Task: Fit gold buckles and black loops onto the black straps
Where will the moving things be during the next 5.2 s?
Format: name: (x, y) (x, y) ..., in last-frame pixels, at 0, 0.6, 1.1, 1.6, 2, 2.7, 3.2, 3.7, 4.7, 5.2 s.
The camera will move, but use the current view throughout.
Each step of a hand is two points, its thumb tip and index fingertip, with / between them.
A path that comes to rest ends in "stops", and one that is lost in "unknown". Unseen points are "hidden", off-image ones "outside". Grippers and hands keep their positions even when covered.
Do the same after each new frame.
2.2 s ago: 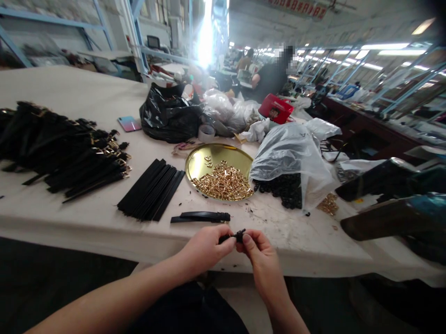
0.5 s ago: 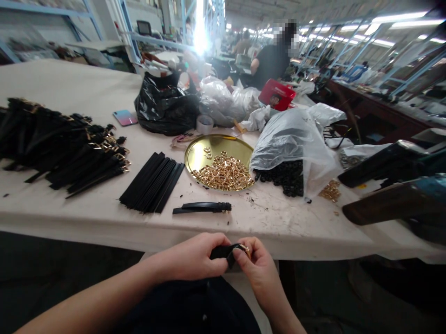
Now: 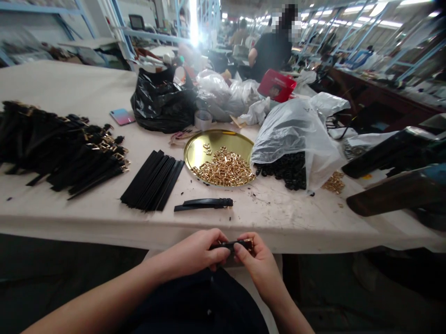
black strap: (229, 246) (229, 245) (230, 244) (230, 257) (227, 263) (230, 240) (203, 201) (196, 200) (190, 196) (190, 196)
black strap: hidden hidden hidden hidden hidden hidden hidden (162, 200) (224, 228) (220, 203)
gold buckle: (249, 245) (246, 245) (247, 244) (248, 257) (251, 263) (242, 242) hidden hidden hidden hidden
left hand: (228, 252)/(229, 253) (227, 250)/(225, 249) (228, 250)/(228, 249) (226, 264)/(228, 262) (226, 272)/(220, 278) (223, 242)/(220, 254) (204, 194)/(205, 199) (175, 179)/(173, 178) (231, 226)/(230, 218) (223, 204)/(224, 198)
right hand: (235, 245)/(238, 242) (232, 244)/(235, 244) (234, 241)/(236, 241) (233, 256)/(233, 252) (236, 259)/(236, 254) (227, 243)/(223, 233) (210, 204)/(209, 194) (214, 206)/(214, 194) (251, 205)/(244, 199) (282, 178)/(282, 175)

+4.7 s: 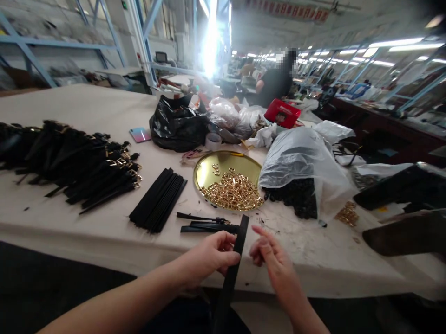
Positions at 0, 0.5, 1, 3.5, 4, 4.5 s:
black strap: (235, 260) (230, 230) (235, 232) hidden hidden (216, 232)
left hand: (243, 259)/(241, 248) (234, 231)/(234, 224) (242, 231)/(242, 238) unknown
right hand: (263, 236)/(255, 227) (292, 204)/(292, 200) (294, 201)/(295, 200) unknown

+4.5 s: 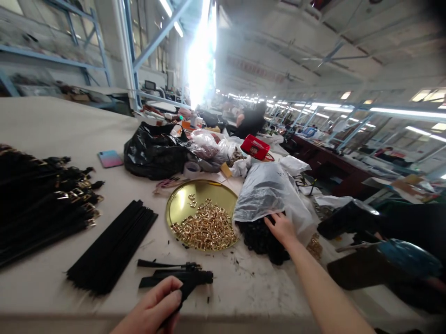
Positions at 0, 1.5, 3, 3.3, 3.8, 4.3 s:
black strap: (183, 293) (194, 278) (194, 295) (194, 294) (195, 328) outside
gold buckle: hidden (214, 279) (205, 303) (203, 299) (213, 312) outside
left hand: (191, 289)/(184, 299) (209, 281)/(203, 281) (198, 304)/(201, 301) (198, 305)/(200, 299) (197, 331)/outside outside
right hand: (267, 218)/(268, 211) (211, 283)/(214, 281) (196, 320)/(201, 290) (200, 303)/(199, 299) (210, 320)/(209, 306) outside/(199, 326)

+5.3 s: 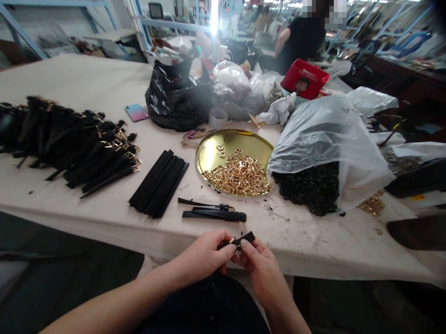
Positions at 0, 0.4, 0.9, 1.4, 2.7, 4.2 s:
black strap: (233, 243) (236, 247) (236, 258) (233, 259) (244, 246) (234, 254)
gold buckle: (235, 246) (238, 248) (235, 255) (235, 257) hidden hidden
left hand: (237, 250)/(237, 254) (238, 254)/(239, 258) (236, 267)/(236, 271) (237, 264)/(232, 269) (241, 246)/(243, 246) (232, 256)/(231, 263)
right hand: (241, 241)/(238, 247) (247, 243)/(246, 248) (244, 256)/(241, 256) (244, 262)/(245, 262) (260, 250)/(247, 246) (249, 254)/(240, 242)

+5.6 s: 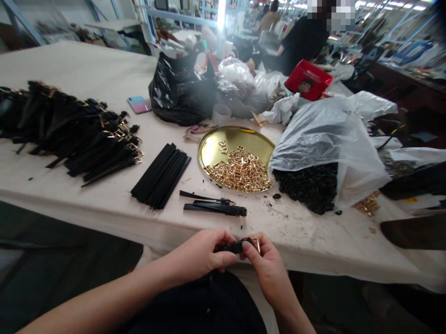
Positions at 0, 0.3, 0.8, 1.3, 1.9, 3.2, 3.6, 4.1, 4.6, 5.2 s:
black strap: (233, 248) (233, 264) (230, 278) (228, 272) (228, 265) (206, 206) (205, 204) stops
black strap: hidden hidden hidden hidden hidden (157, 186) (159, 182) (181, 225) (237, 251) (244, 213)
gold buckle: (256, 245) (253, 260) (250, 279) (247, 274) (247, 266) hidden hidden hidden (232, 205) (232, 205)
small black loop: (277, 197) (277, 197) (277, 197) (277, 197) (277, 197) (277, 197) (277, 197) (276, 197) (275, 198) (259, 213)
left hand: (236, 256)/(238, 252) (236, 277)/(239, 256) (223, 287)/(228, 279) (222, 281)/(228, 272) (222, 270)/(225, 264) (176, 166)/(174, 170) (175, 173)/(175, 174) (206, 199)/(205, 199) (242, 249)/(255, 233) (246, 216)/(245, 224)
right hand: (244, 242)/(248, 246) (238, 262)/(241, 256) (234, 282)/(233, 281) (235, 277)/(233, 275) (234, 268)/(231, 262) (216, 214)/(221, 194) (218, 212)/(225, 194) (274, 206)/(270, 196) (274, 201)/(273, 196) (264, 213)/(263, 206)

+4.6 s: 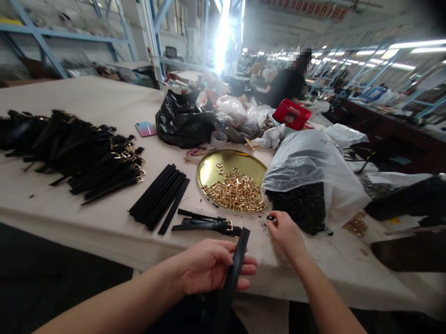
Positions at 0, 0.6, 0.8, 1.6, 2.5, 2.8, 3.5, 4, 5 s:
black strap: (234, 271) (240, 232) (240, 240) (244, 258) (233, 220) (230, 226) (222, 241) (230, 250) (235, 259)
gold buckle: hidden hidden hidden hidden (251, 204) (256, 201) (238, 246) (241, 247) (228, 255)
small black loop: (270, 218) (255, 233) (255, 236) (240, 258) hidden hidden hidden hidden hidden
left hand: (238, 268)/(251, 252) (242, 235)/(241, 244) (241, 242)/(240, 253) (236, 259)/(239, 240) (234, 221)/(231, 231) (232, 226)/(230, 236) (235, 247)/(231, 251) (230, 254)/(227, 267) (233, 261)/(226, 269)
right hand: (269, 221)/(268, 216) (259, 232)/(258, 225) (259, 238)/(259, 229) (244, 262)/(249, 245) (251, 202)/(251, 206) (257, 200)/(256, 204) (235, 251)/(238, 240) (243, 250)/(242, 242) (234, 263)/(235, 266)

